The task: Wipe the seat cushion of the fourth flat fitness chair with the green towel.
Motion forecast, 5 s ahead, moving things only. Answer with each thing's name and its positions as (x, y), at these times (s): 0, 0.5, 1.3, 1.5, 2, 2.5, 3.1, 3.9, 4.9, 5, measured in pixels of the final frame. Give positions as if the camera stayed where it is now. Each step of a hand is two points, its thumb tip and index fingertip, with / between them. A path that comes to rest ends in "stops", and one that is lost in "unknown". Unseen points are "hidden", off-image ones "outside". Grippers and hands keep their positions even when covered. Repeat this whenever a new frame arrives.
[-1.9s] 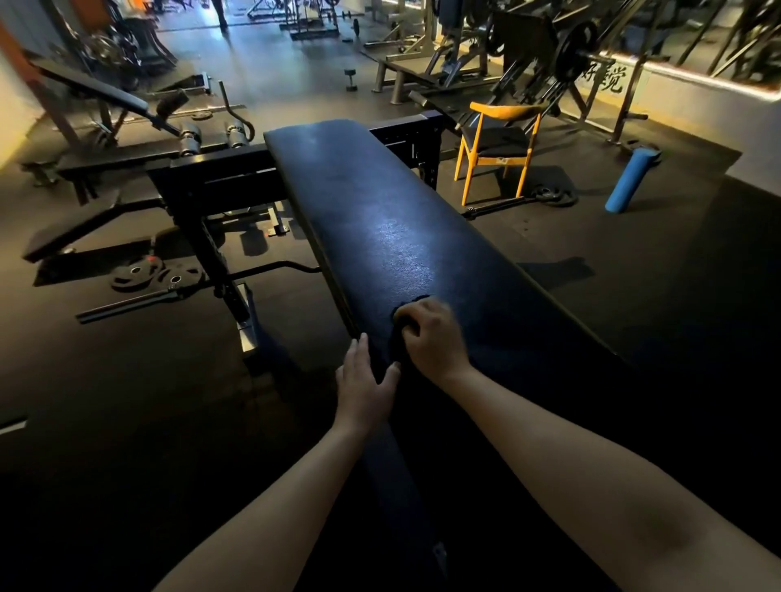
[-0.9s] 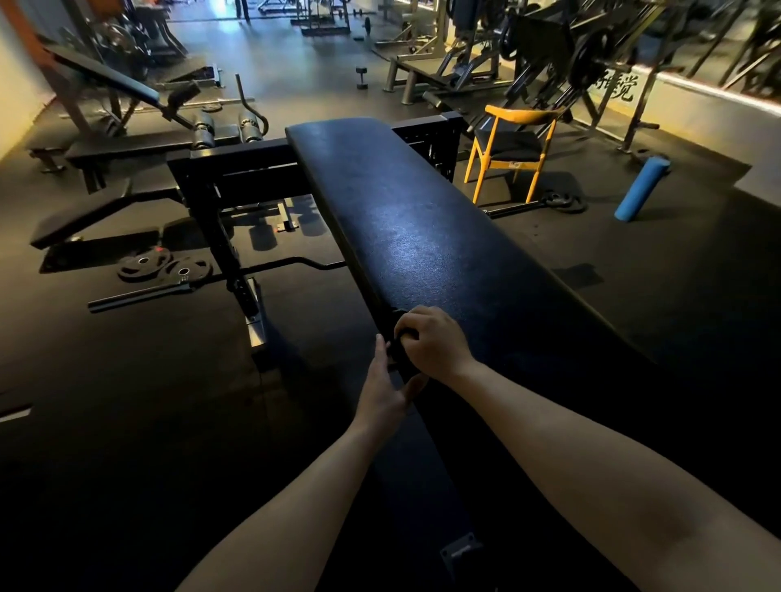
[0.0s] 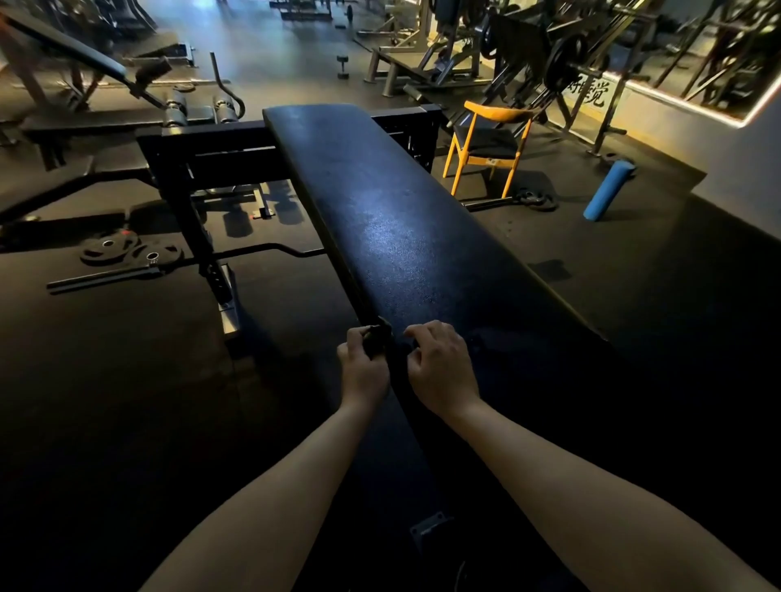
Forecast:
green and black towel: (379, 338) (391, 379) (410, 404) (414, 425) (407, 403) (443, 442) (411, 342) (465, 311) (422, 342) (426, 341)
left hand: (380, 346)/(375, 334) (386, 390)/(393, 372) (411, 399)/(406, 406) (412, 423)/(415, 426) (405, 405)/(400, 399) (456, 442)/(441, 433) (428, 389)/(376, 349) (419, 383)/(394, 353) stops
right hand: (417, 353)/(408, 338) (423, 358)/(413, 353) (444, 388)/(429, 373) (449, 402)/(433, 389) (444, 400)/(433, 390) (442, 400)/(430, 400) (418, 353)/(405, 330) (481, 326)/(465, 304) (430, 365)/(411, 347) (436, 361)/(416, 344)

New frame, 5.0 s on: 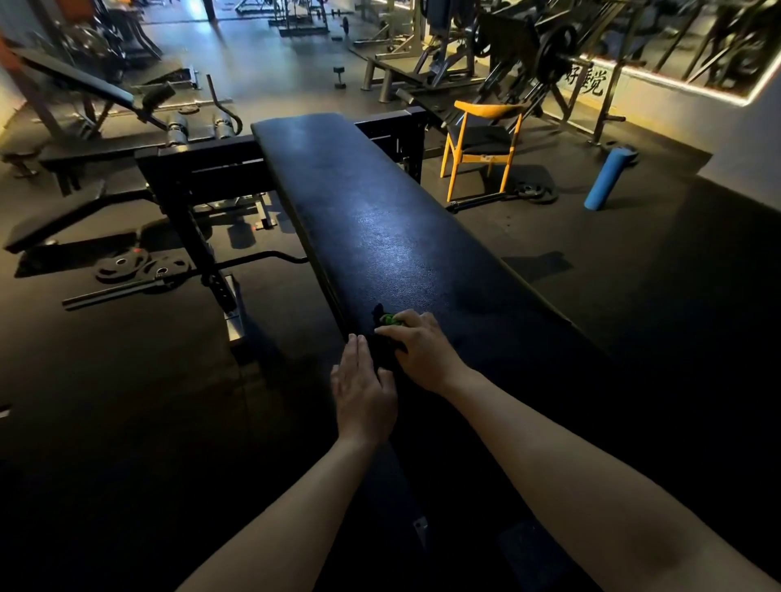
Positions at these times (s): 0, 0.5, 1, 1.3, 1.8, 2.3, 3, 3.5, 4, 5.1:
green and black towel: (387, 327) (472, 300) (458, 316) (526, 303) (535, 302) (559, 314) (585, 317) (519, 344) (553, 336) (469, 355)
left hand: (380, 367)/(359, 337) (429, 356)/(416, 324) (451, 351)/(432, 323) (506, 353)/(488, 324) (507, 354)/(489, 325) (509, 355)/(489, 326) (518, 363)/(494, 331) (528, 373)/(500, 331) (523, 374)/(497, 331) (461, 382)/(435, 350)
right hand: (396, 345)/(378, 330) (486, 312)/(467, 300) (471, 335)/(449, 317) (538, 311)/(517, 295) (532, 322)/(520, 302) (561, 317)/(565, 306) (582, 329)/(576, 314) (520, 350)/(510, 339) (557, 344)/(558, 337) (465, 361)/(463, 357)

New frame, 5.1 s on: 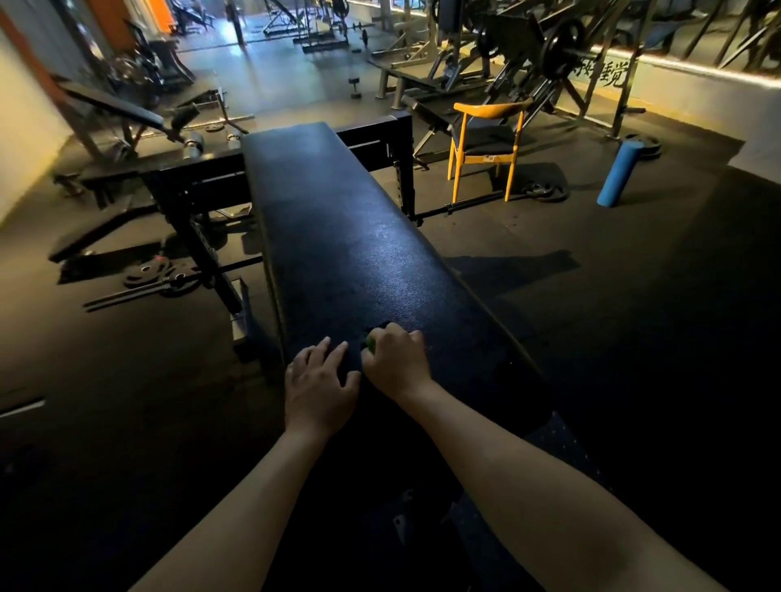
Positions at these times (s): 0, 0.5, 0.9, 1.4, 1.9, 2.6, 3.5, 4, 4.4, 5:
green and black towel: (372, 342) (418, 321) (352, 348) (396, 346) (343, 334) (296, 357) (277, 360) (270, 374) (272, 379) (290, 380)
left hand: (356, 366)/(342, 337) (341, 368)/(324, 344) (334, 370)/(321, 346) (327, 389)/(300, 355) (313, 402)/(284, 362) (311, 406)/(290, 364) (293, 421)/(257, 370) (286, 408)/(271, 368) (267, 379)/(261, 365) (291, 383)/(285, 365)
right hand: (365, 347)/(370, 344) (414, 335)/(415, 326) (342, 359)/(341, 351) (392, 352)/(401, 348) (344, 343)/(347, 323) (301, 361)/(291, 352) (279, 362)/(272, 349) (257, 376)/(267, 354) (300, 386)/(298, 367) (311, 384)/(307, 370)

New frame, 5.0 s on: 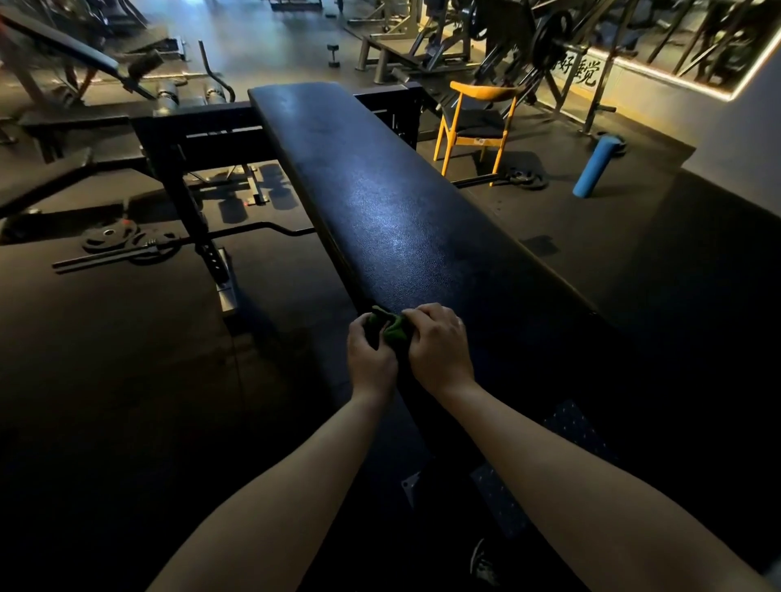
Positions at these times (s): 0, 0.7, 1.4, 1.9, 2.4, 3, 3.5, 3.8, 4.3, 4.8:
green and black towel: (388, 328) (387, 314) (407, 380) (405, 358) (442, 403) (470, 398) (456, 368) (414, 325) (417, 379) (447, 378)
left hand: (393, 331)/(379, 315) (383, 312)/(379, 307) (409, 390)/(406, 382) (408, 358)/(402, 347) (447, 420)/(433, 396) (472, 452)/(470, 403) (486, 401)/(435, 349) (433, 392)/(401, 366) (411, 403)/(406, 374) (419, 403)/(409, 373)
right hand: (415, 332)/(403, 319) (423, 333)/(410, 321) (440, 366)/(425, 348) (443, 359)/(428, 346) (460, 387)/(440, 368) (479, 391)/(462, 374) (453, 352)/(441, 345) (421, 318)/(413, 304) (434, 383)/(414, 376) (464, 382)/(447, 366)

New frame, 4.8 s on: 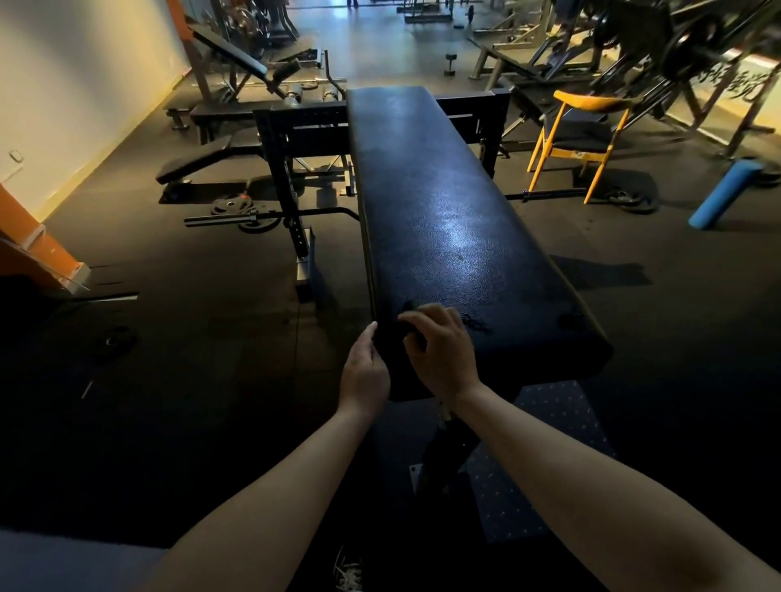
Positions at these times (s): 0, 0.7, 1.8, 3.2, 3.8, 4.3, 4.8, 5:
green and black towel: (400, 327) (470, 301) (447, 306) (591, 313) (515, 329) (535, 327) (442, 326) (491, 316)
left hand: (375, 344)/(378, 322) (402, 339)/(397, 312) (432, 336)/(425, 310) (487, 343)/(481, 317) (487, 352)/(477, 324) (472, 363)/(464, 332) (420, 371)/(401, 331) (421, 373)/(395, 330)
right hand: (412, 333)/(405, 319) (477, 304)/(468, 292) (456, 320)/(445, 308) (597, 328)/(595, 311) (516, 347)/(506, 325) (536, 342)/(529, 321) (446, 345)/(432, 325) (501, 329)/(498, 307)

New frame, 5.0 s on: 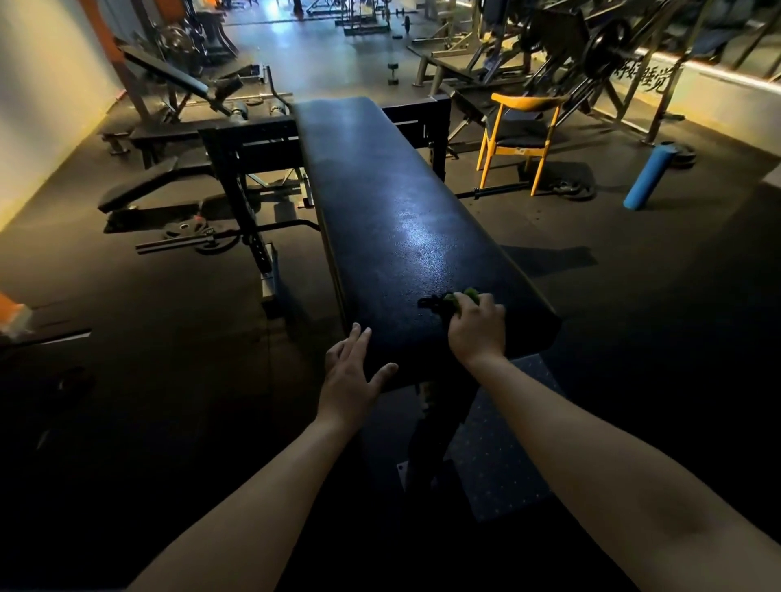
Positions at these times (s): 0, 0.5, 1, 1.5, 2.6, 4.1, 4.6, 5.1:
green and black towel: (451, 304) (383, 326) (492, 301) (420, 327) (448, 353) (533, 345) (569, 309) (561, 275)
left hand: (392, 364)/(364, 328) (366, 374)/(362, 327) (418, 366)/(408, 335) (448, 365)/(406, 336) (447, 385)/(434, 365) (543, 353)/(528, 340) (577, 331)/(568, 312) (545, 308)/(527, 286)
right hand: (461, 315)/(457, 295) (385, 344)/(371, 331) (500, 315)/(484, 301) (424, 344)/(402, 326) (476, 354)/(445, 334) (545, 325)/(528, 307) (579, 296)/(567, 289) (563, 280)/(558, 272)

